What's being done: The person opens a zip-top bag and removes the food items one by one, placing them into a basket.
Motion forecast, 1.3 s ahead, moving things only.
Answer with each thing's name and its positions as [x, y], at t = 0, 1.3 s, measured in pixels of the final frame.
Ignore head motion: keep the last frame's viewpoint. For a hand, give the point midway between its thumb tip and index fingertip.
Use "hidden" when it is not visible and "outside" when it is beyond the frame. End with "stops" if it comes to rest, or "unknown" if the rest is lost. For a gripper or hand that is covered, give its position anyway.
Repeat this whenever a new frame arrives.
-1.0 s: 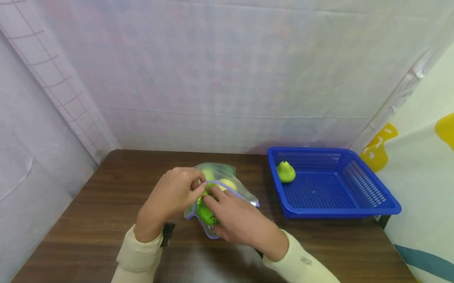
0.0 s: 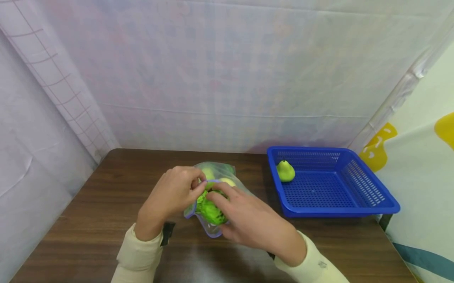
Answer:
green artichoke with dark tips: [212, 208] [244, 180]
right hand: [210, 211] [240, 183]

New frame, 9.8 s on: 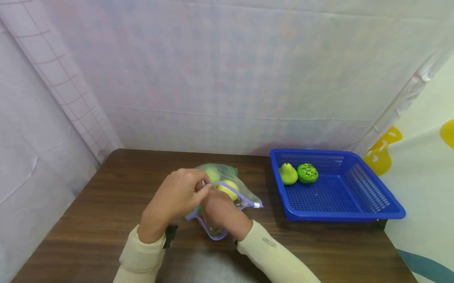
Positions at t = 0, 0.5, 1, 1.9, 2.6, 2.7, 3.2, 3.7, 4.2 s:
round green cabbage: hidden hidden [203, 208] [207, 207] [208, 209] [208, 209] [210, 213] [213, 215] [216, 215]
right hand: [198, 205] [200, 205] [205, 204] [206, 205] [204, 203] [205, 203] [207, 213] [211, 217] [212, 216]

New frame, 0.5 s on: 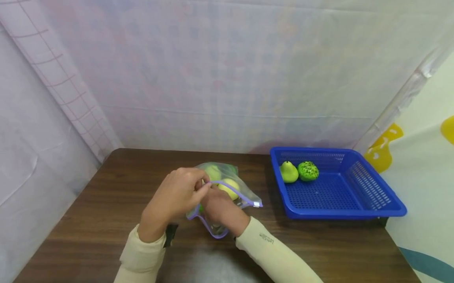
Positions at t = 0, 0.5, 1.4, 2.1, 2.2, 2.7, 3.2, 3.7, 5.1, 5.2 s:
round green cabbage: hidden [204, 207] [207, 206] [209, 208] [209, 208] [211, 212] [213, 214] [216, 214] [248, 188] [253, 185]
right hand: [201, 204] [206, 203] [206, 204] [205, 202] [205, 202] [208, 212] [211, 216] [212, 215] [242, 189] [246, 188]

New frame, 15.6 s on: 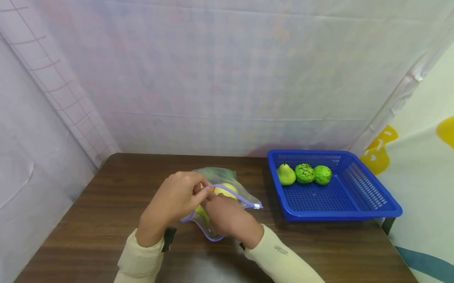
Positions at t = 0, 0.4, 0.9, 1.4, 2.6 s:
long pale green napa cabbage: [203, 212] [204, 214] [207, 214] [213, 215] [248, 188]
right hand: [203, 205] [206, 213] [209, 215] [212, 217] [245, 190]

